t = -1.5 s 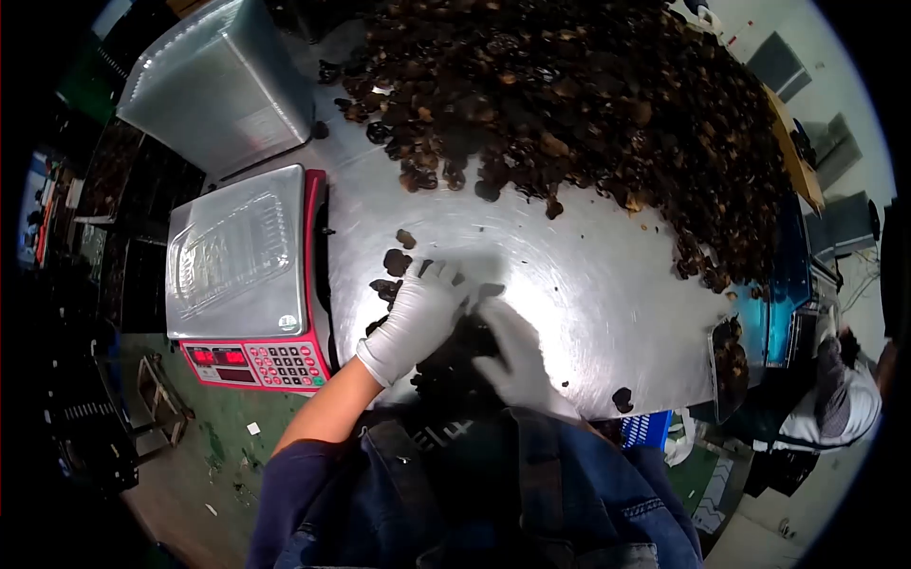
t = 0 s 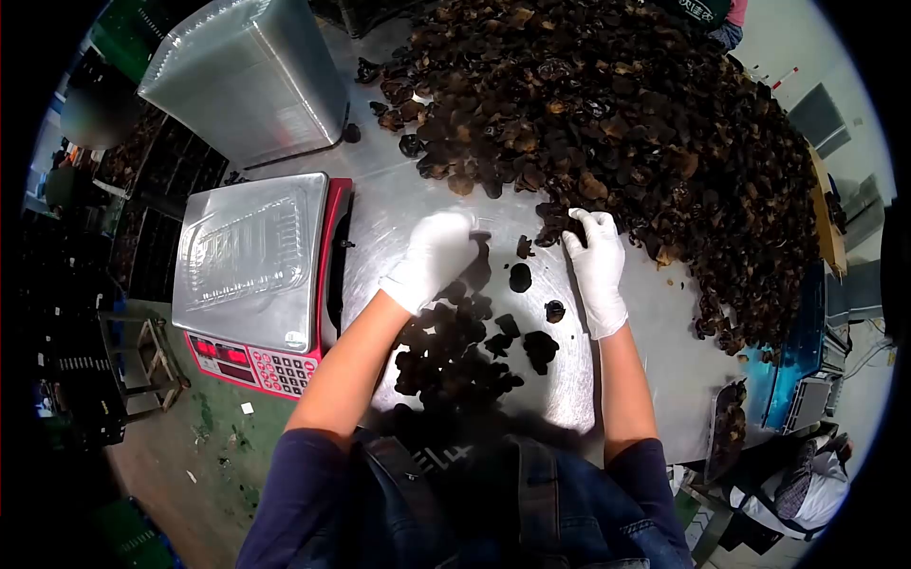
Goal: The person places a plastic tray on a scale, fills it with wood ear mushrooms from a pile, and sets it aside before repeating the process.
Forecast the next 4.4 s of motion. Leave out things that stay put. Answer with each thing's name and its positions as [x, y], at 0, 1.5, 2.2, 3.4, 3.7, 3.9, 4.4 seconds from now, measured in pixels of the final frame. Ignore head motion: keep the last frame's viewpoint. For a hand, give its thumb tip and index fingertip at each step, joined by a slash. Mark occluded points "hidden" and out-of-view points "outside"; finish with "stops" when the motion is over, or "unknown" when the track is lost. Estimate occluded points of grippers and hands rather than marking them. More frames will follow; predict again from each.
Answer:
left hand: [475, 237]/[471, 224] [434, 318]/[453, 280] [461, 309]/[479, 268] [475, 252]/[445, 198] stops
right hand: [565, 236]/[577, 211] [480, 333]/[468, 292] [668, 458]/[697, 458] [532, 204]/[537, 177] [543, 333]/[532, 315] [594, 312]/[588, 291] [574, 242]/[579, 214]

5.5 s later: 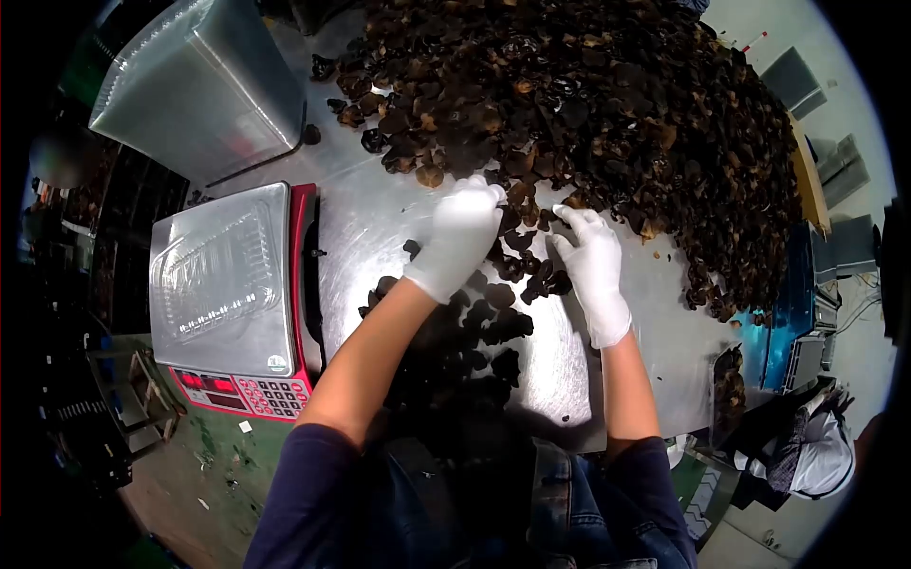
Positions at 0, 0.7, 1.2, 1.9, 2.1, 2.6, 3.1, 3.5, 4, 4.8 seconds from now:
small batch of wood ear mushrooms: [448, 356] [448, 356] [448, 356] [456, 349] [459, 351] [462, 351] [462, 351] [476, 346] [487, 356] [543, 368]
left hand: [498, 205]/[497, 197] [498, 195]/[493, 199] [515, 212]/[512, 207] [495, 287]/[507, 270] [514, 287]/[524, 274] [516, 270]/[515, 264] [490, 191]/[490, 151] [527, 281]/[532, 277] [539, 317]/[546, 282] [602, 281]/[609, 260]
right hand: [556, 236]/[559, 211] [536, 247]/[528, 231] [618, 362]/[630, 329] [539, 326]/[542, 312] [573, 218]/[592, 194] [570, 222]/[582, 206] [619, 424]/[602, 404] [643, 235]/[665, 200] [659, 311]/[668, 294] [629, 357]/[640, 357]

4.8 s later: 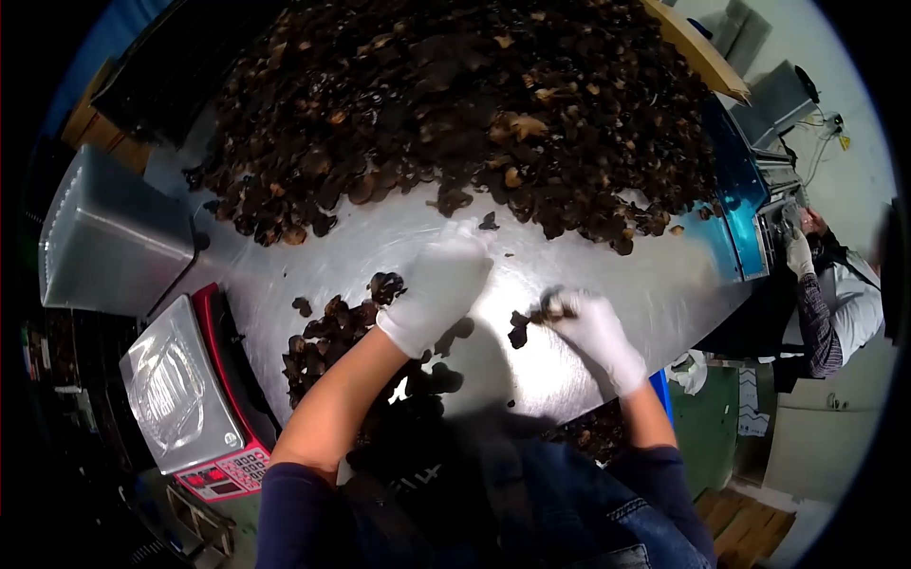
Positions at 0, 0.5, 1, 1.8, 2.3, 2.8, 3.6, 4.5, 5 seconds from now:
small batch of wood ear mushrooms: [377, 377] [377, 377] [377, 377] [377, 377] [377, 377] [377, 377] [429, 351] [429, 367] [422, 383]
left hand: [478, 259]/[479, 235] [479, 301]/[472, 295] [471, 330]/[461, 314] [494, 349]/[508, 327] [433, 210]/[430, 202] [475, 298]/[480, 282] [497, 284]/[510, 258] [505, 294]/[521, 270] [514, 309]/[517, 289]
right hand: [546, 319]/[558, 315] [582, 270]/[596, 244] [522, 135]/[521, 111] [547, 252]/[550, 236] [518, 249]/[535, 208] [611, 283]/[623, 263] [545, 303]/[543, 280] [596, 271]/[591, 258] [530, 324]/[542, 281]

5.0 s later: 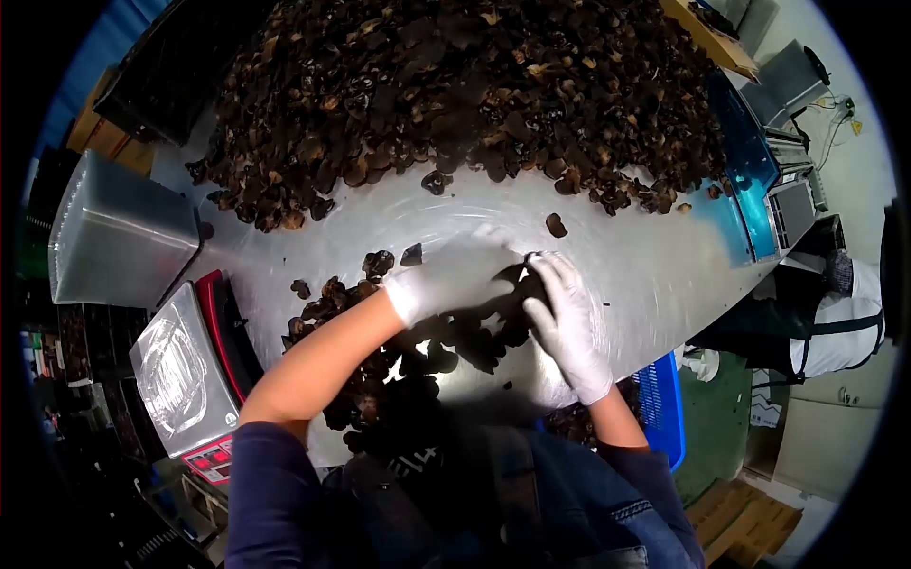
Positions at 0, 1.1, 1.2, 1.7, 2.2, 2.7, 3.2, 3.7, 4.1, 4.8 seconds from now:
small batch of wood ear mushrooms: [413, 363] [417, 357] [417, 357] [417, 357] [417, 357] [417, 357] [417, 357] [427, 351] [422, 350] [396, 343]
left hand: [508, 288]/[512, 267] [450, 279]/[451, 233] [455, 290]/[457, 243] [492, 279]/[486, 222] [482, 284]/[481, 227] [487, 285]/[482, 235] [487, 222]/[511, 206] [498, 256]/[515, 248] [495, 213]/[504, 208] [596, 338]/[629, 305]
right hand: [527, 304]/[538, 259] [632, 239]/[635, 220] [623, 223]/[635, 198] [591, 197]/[607, 166] [640, 212]/[658, 196] [611, 227]/[612, 214] [613, 231]/[610, 214] [577, 257]/[583, 238] [566, 213]/[562, 201] [518, 311]/[538, 266]

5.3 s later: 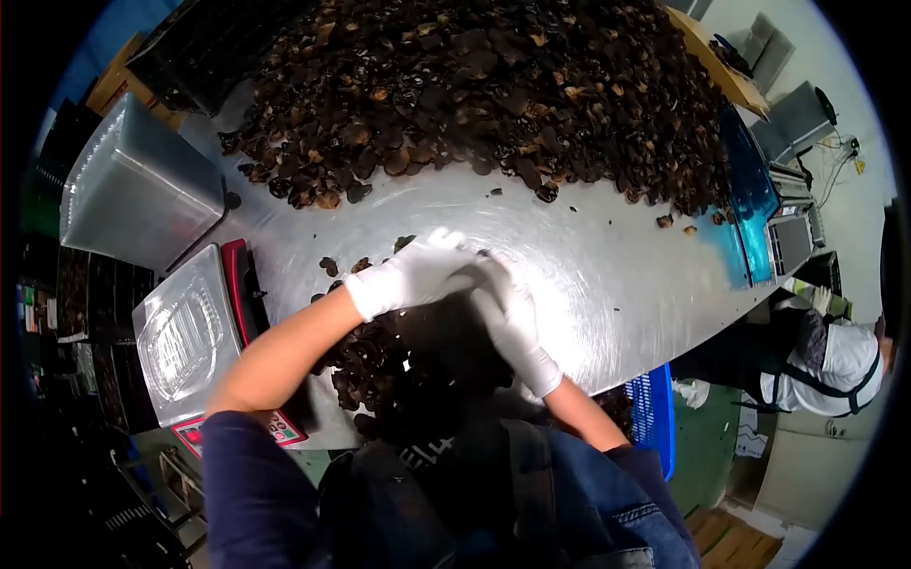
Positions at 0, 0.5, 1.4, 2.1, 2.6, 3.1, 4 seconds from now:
left hand: [464, 285]/[472, 263] [415, 313]/[413, 288] [435, 222]/[438, 210] [434, 254]/[434, 230] [436, 259]/[432, 237] [435, 257]/[429, 236] [504, 189]/[494, 177]
right hand: [474, 293]/[483, 259] [473, 196]/[474, 184] [543, 169]/[560, 129] [562, 207]/[560, 190] [552, 170]/[558, 158] [602, 271]/[604, 270] [565, 216]/[577, 183]

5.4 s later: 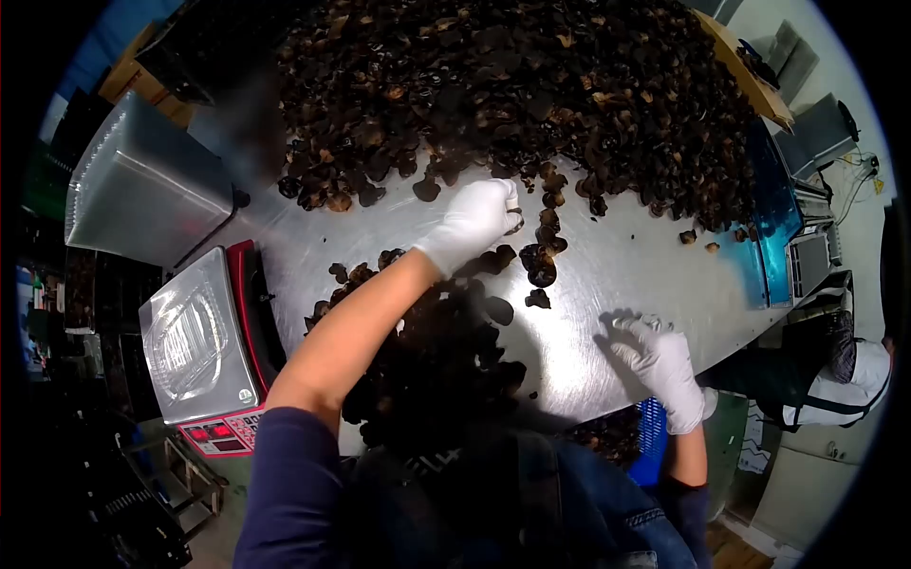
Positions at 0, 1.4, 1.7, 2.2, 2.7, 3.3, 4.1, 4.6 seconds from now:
small batch of wood ear mushrooms: [427, 358] [427, 358] [427, 358] [420, 366] [393, 390] [388, 364] stops
left hand: [516, 223]/[505, 218] [447, 185]/[429, 160] [451, 231]/[449, 213] [465, 280]/[485, 251] [275, 387]/[264, 344] [182, 381]/[164, 356] [322, 292]/[325, 291] [526, 444]/[548, 417]
right hand: [613, 347]/[618, 327] [536, 255]/[538, 228] [546, 183]/[554, 164] [517, 301]/[523, 253] [472, 439]/[486, 388] [431, 436]/[416, 401] [464, 357]/[458, 321] [613, 356]/[619, 319]

